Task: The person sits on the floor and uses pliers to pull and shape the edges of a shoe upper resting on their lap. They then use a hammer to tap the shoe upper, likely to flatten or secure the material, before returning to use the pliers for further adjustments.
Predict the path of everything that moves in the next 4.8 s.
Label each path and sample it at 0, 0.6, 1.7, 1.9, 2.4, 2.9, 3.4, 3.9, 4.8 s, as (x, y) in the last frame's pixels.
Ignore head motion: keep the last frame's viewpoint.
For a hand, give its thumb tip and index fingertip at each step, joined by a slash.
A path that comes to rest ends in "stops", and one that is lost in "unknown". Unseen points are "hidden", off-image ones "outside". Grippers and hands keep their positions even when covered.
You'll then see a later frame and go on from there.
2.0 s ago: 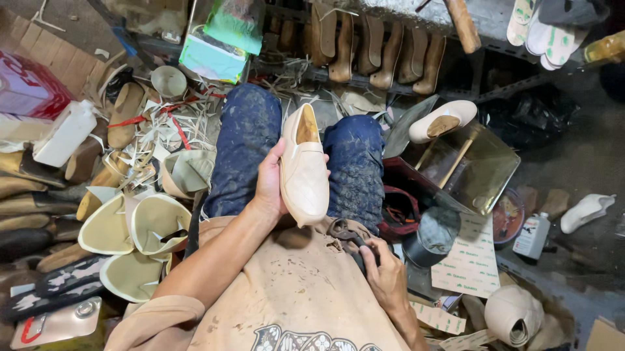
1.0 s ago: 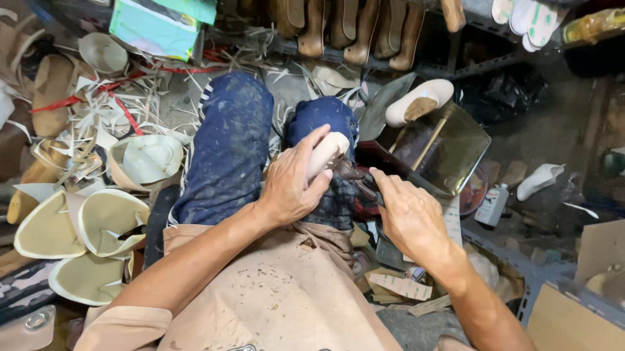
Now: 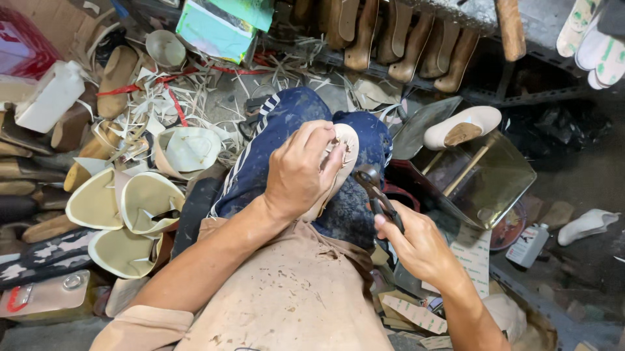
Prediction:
cream shoe upper on wooden last: (327, 171) (345, 171) (328, 161) (328, 159) (332, 166) (332, 163) (344, 177) (352, 194) (332, 168)
dark metal pliers: (380, 200) (388, 201) (390, 176) (376, 189) (375, 178) (388, 184) (398, 222) (413, 245) (441, 136)
left hand: (345, 145)/(336, 138) (350, 159)/(348, 162) (331, 142)/(331, 141) (332, 138)/(330, 141) (335, 148)/(331, 152) (340, 150)/(337, 152) (354, 176)/(349, 174) (371, 202)/(370, 201) (338, 145)/(336, 129)
right hand: (379, 218)/(375, 221) (389, 215)/(371, 214) (396, 197)/(386, 204) (377, 204)/(370, 214) (381, 193)/(361, 195) (393, 198)/(382, 210) (399, 237)/(386, 243) (413, 255)/(397, 252) (436, 158)/(413, 142)

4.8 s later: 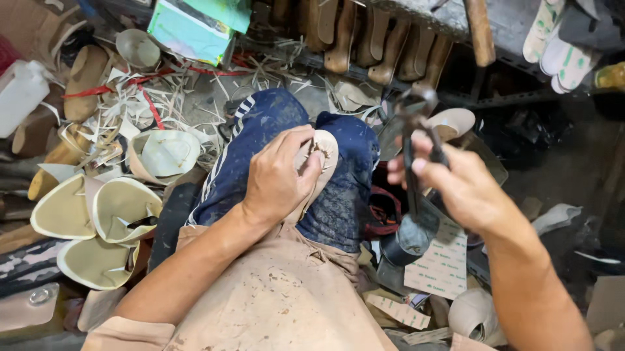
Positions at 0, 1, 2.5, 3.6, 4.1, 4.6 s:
cream shoe upper on wooden last: (311, 174) (319, 175) (331, 195) (324, 195) (317, 190) (315, 191)
dark metal pliers: (416, 141) (374, 194) (366, 240) (387, 229) (382, 218) (376, 228)
left hand: (316, 150)/(313, 135) (319, 164)/(323, 161) (335, 219)/(359, 194) (349, 212)/(373, 195) (342, 199)/(357, 168) (351, 198)/(351, 175)
right hand: (411, 163)/(390, 147) (382, 207)/(385, 224) (369, 255)/(351, 253) (402, 248)/(400, 229) (402, 228)/(398, 209) (390, 245)/(390, 219)

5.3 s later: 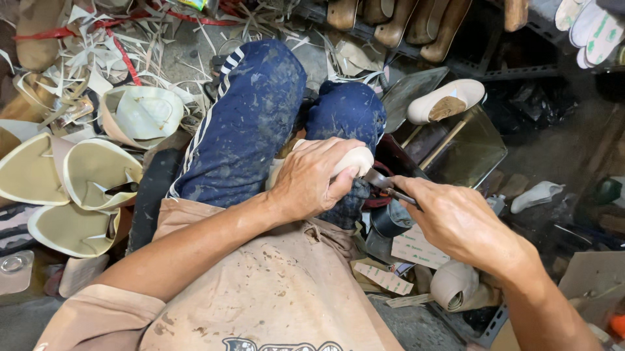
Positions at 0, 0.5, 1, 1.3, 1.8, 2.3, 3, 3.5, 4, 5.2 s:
dark metal pliers: (393, 190) (388, 194) (373, 203) (387, 194) (366, 207) (384, 191) (364, 201) (363, 188) (359, 200) (354, 207)
left hand: (351, 170)/(361, 149) (351, 168)/(360, 147) (350, 173)/(360, 148) (353, 174)/(363, 148) (353, 172)/(363, 149) (350, 170)/(360, 146) (351, 167)/(360, 147) (344, 153)/(358, 135) (349, 168)/(360, 146) (346, 178)/(357, 159)
right hand: (405, 207)/(393, 179) (417, 204)/(403, 184) (379, 215)/(376, 190) (398, 206)/(385, 188) (375, 226)/(376, 210) (389, 199)/(377, 185) (362, 214)/(368, 200) (355, 194)/(354, 186) (356, 211)/(363, 204) (343, 216)/(350, 238)

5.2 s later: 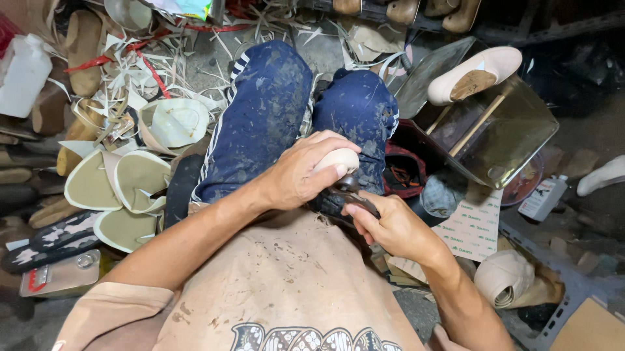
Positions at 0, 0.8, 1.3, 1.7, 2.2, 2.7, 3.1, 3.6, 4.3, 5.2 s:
cream shoe upper on wooden last: (322, 166) (300, 152) (306, 159) (310, 158) (314, 161) (312, 160) (312, 161) (316, 158) (318, 162) (300, 166)
dark metal pliers: (355, 199) (354, 226) stops
cobbler's hammer with wooden handle: hidden outside (482, 163) (450, 165) (438, 178) (445, 169) (432, 151) (441, 161) (433, 172) (387, 181)
left hand: (345, 169)/(358, 149) (357, 156)/(348, 136) (357, 166)/(357, 144) (359, 171)/(360, 145) (361, 171)/(363, 148) (365, 168)/(361, 149) (365, 172)/(364, 147) (364, 166)/(363, 144) (362, 165)/(362, 146) (357, 171)/(332, 101)
right hand: (348, 208)/(358, 231) outside (448, 160)/(425, 192) (410, 160)/(408, 176) (397, 163)/(405, 176) (420, 166)/(419, 142) (410, 150)/(436, 176) (412, 159)/(416, 202) (404, 166)/(397, 143) (373, 178)/(386, 171)

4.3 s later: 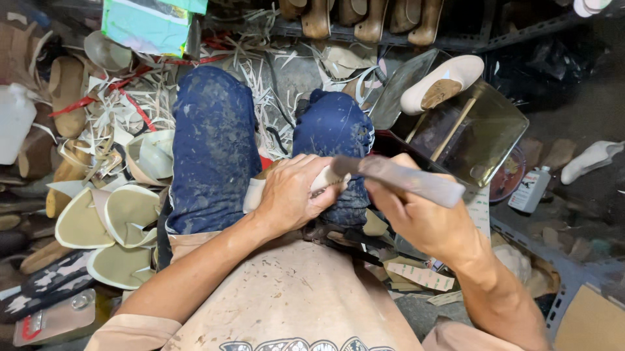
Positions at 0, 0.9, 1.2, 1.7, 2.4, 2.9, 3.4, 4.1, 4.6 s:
cream shoe upper on wooden last: (296, 185) (280, 191) (282, 186) (286, 185) (287, 161) (280, 159) (282, 160) (278, 164) (270, 176)
cobbler's hammer with wooden handle: (398, 187) (359, 199) (384, 181) (408, 170) (373, 180) (353, 168) (358, 171) (321, 169) (409, 164)
left hand: (338, 184)/(337, 166) (335, 189)/(303, 128) (342, 184)/(309, 124) (336, 185)/(320, 126) (312, 143)/(309, 120) (304, 138)/(303, 117) (305, 139)/(303, 117) (304, 138)/(303, 115) (333, 158)/(339, 120)
right hand: (371, 184)/(364, 163) (347, 197)/(357, 190) (357, 181)/(364, 180) (382, 164)/(386, 194) (351, 180)/(356, 157) (331, 167)/(331, 157) (338, 170)/(339, 161) (299, 169)/(305, 167) (394, 167)/(397, 157)

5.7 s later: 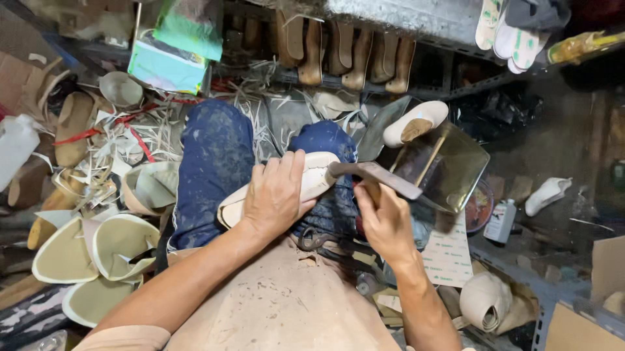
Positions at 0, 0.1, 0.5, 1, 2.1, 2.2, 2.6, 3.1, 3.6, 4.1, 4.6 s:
cream shoe upper on wooden last: (278, 188) (282, 188) (279, 190) (283, 188) (298, 186) stops
cobbler's hammer with wooden handle: (373, 183) (419, 183) (363, 182) (377, 182) (429, 200) (437, 199) (409, 177) (409, 176) (429, 207) (418, 181) (419, 170)
left hand: (311, 203)/(302, 150) (313, 203)/(304, 150) (310, 206)/(304, 151) (316, 202)/(307, 149) (357, 183)/(339, 163) (353, 183)/(337, 163) (350, 187)/(339, 169) (348, 185)/(340, 168) (358, 196)/(342, 181) (347, 193)/(338, 179) (347, 191)/(341, 179)
right hand: (358, 184)/(356, 196) (396, 178)/(382, 202) (350, 181)/(356, 203) (360, 185)/(362, 192) (407, 203)/(401, 198) (415, 199)/(405, 194) (392, 175)/(396, 182) (391, 178)/(387, 208) (404, 211)/(403, 200) (393, 176)/(394, 175) (380, 176)/(396, 197)

